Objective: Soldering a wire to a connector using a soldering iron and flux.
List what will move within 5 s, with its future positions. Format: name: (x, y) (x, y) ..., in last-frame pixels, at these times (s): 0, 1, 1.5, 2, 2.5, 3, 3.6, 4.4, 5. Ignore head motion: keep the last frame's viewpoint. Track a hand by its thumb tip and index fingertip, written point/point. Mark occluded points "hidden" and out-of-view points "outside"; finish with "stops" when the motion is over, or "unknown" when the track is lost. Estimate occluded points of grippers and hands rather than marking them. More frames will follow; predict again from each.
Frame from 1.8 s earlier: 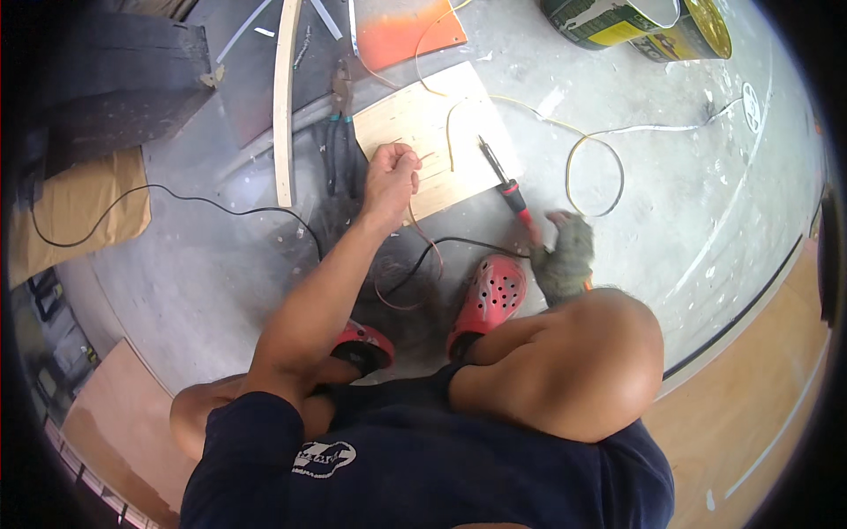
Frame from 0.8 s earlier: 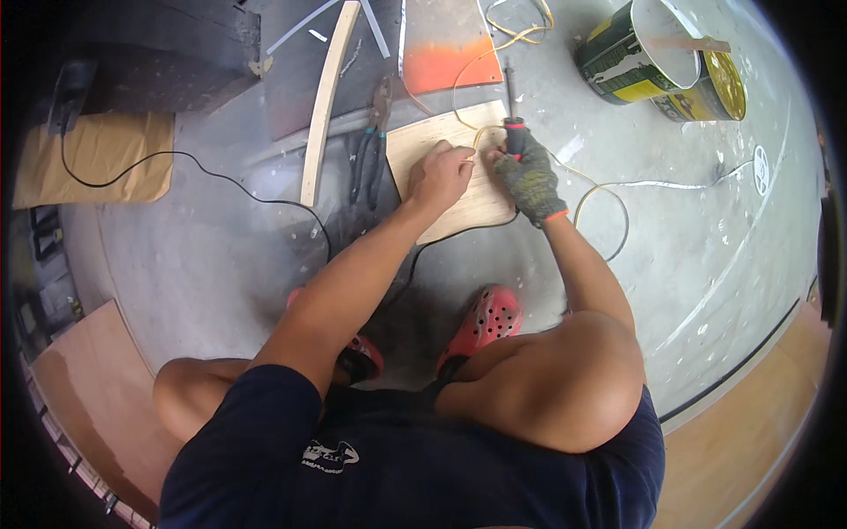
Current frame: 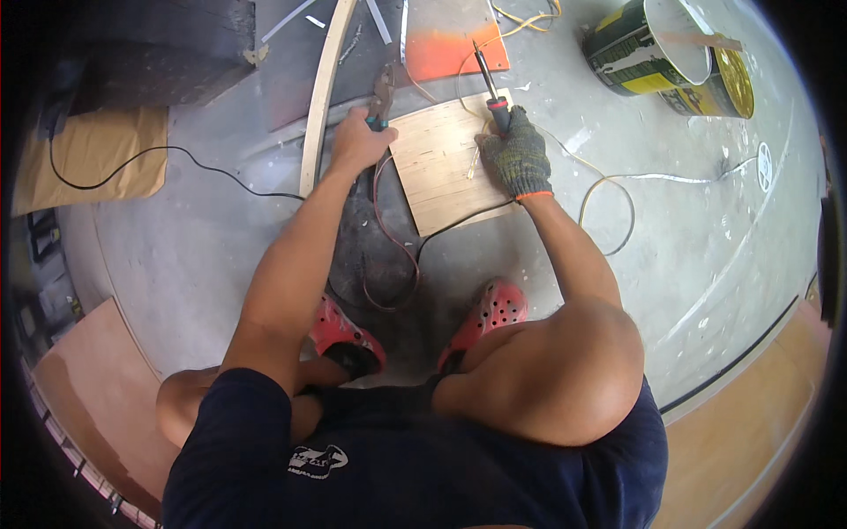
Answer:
red and black soldering iron: (498, 106) (499, 100) (498, 98) (497, 99) (496, 100) (544, 198) (510, 234) (544, 197) (533, 205)
pliers with dark teal handles: (377, 122) (448, 148) (451, 150) (455, 153) (450, 152) (457, 154) stops
thin red and black wire: (408, 258) (408, 258) (408, 258) (408, 258) (408, 258) (417, 266) (412, 284) (382, 295) (420, 266)
long yellowish-white LED strip: (572, 155) (583, 161) (583, 160) (583, 160) (582, 160) (596, 175) stops
left hand: (390, 132)/(364, 116) (435, 156)/(461, 139) (439, 160)/(463, 143) (444, 162)/(467, 145) (440, 158)/(460, 132) (377, 172)/(366, 167) (432, 189)/(431, 191) (418, 135)/(415, 131) (376, 25)/(366, 27)

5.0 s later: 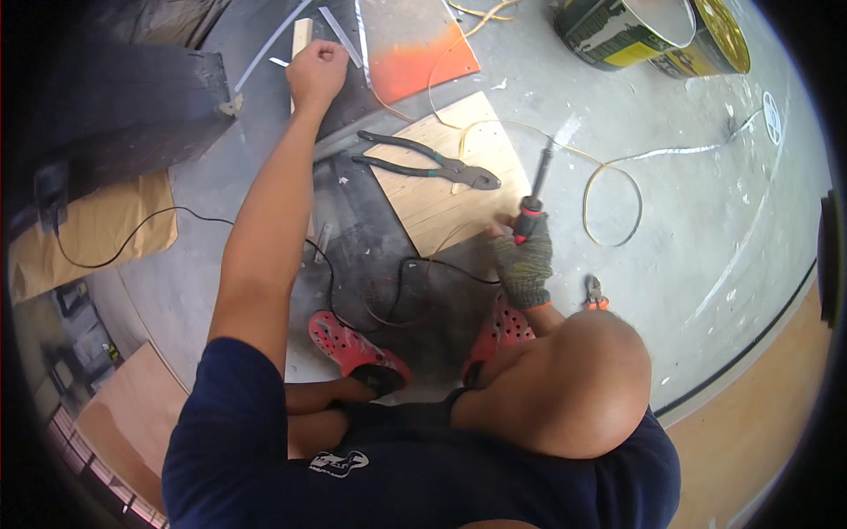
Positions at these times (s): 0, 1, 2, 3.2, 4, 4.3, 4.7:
red and black soldering iron: (531, 206) (541, 209) (498, 204) (621, 33) hidden hidden (466, 46)
thin red and black wire: (426, 284) (425, 310) (415, 319) (375, 304) (314, 316) (319, 305) (232, 248)
left hand: (337, 51)/(329, 53) (479, 246)/(479, 246) (425, 253)/(429, 249) (413, 199)/(441, 165) (311, 168)/(385, 76) (349, 127)/(411, 87) (209, 22)/(226, 8)
right hand: (494, 226)/(513, 216) (492, 245)/(516, 237) (461, 250)/(486, 241) (437, 182)/(524, 130) (229, 240)/(531, 311) (263, 132)/(583, 214) (442, 140)/(530, 116)

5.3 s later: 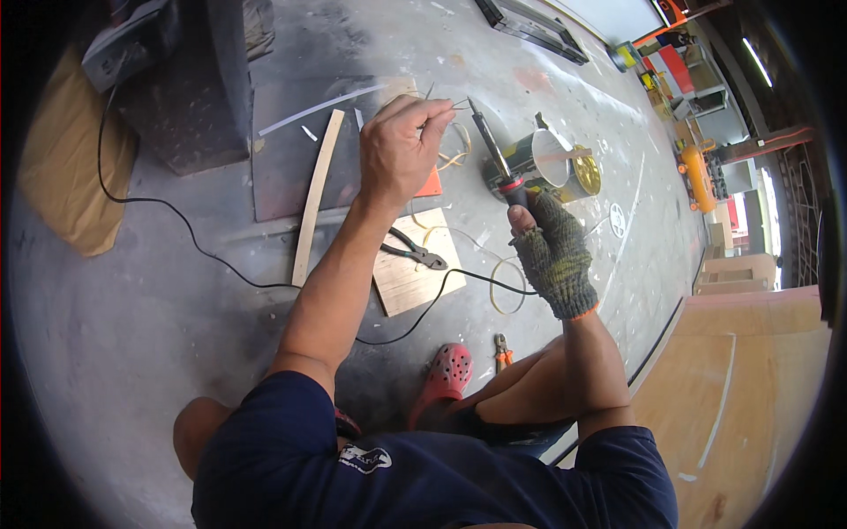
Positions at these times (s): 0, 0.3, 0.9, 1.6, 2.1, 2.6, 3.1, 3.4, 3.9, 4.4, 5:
thin red and black wire: (413, 212) (412, 212) (410, 211) (330, 188) (342, 194) (337, 191) (397, 218) (405, 208) (404, 221) (403, 220) hidden

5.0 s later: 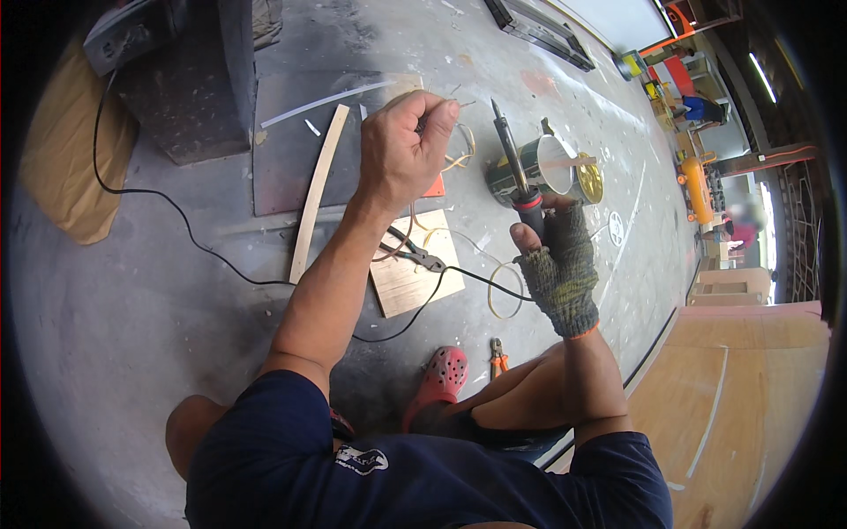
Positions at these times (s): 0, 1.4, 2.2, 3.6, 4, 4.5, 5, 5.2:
thin red and black wire: hidden (411, 225) (444, 118) (442, 115) (442, 116) (448, 115) stops
right hand: (521, 220)/(526, 204) (539, 215)/(520, 219) (538, 215)/(522, 228) (536, 215)/(522, 226) (536, 216)/(521, 222) (541, 216)/(529, 216) stops

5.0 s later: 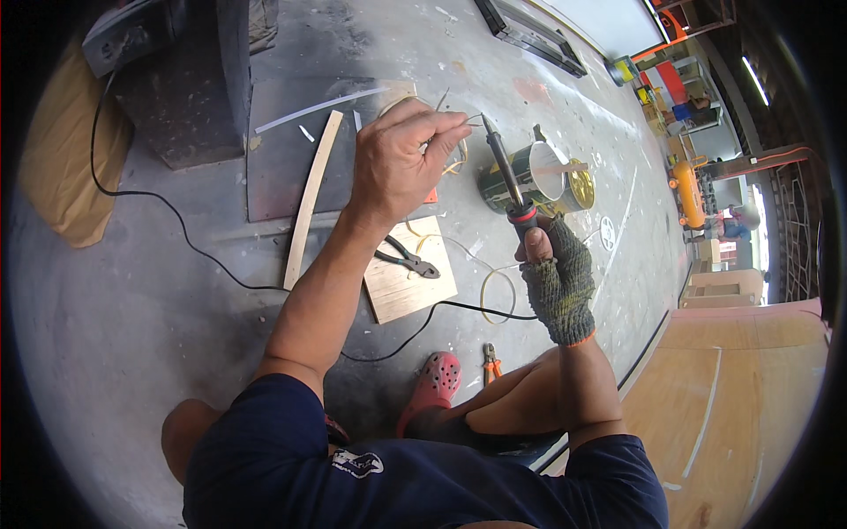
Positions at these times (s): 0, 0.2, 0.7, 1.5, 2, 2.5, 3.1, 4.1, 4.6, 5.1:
thin red and black wire: (447, 127) (446, 127) (441, 120) (417, 101) stops
left hand: (465, 132)/(461, 117) (464, 131)/(459, 116) (466, 139)/(463, 128) (458, 159)/(455, 151) (460, 158)/(459, 150) (462, 161)/(462, 152) (462, 160)/(463, 151) (464, 161)/(463, 153) (455, 160)/(458, 151) (455, 160)/(458, 152)

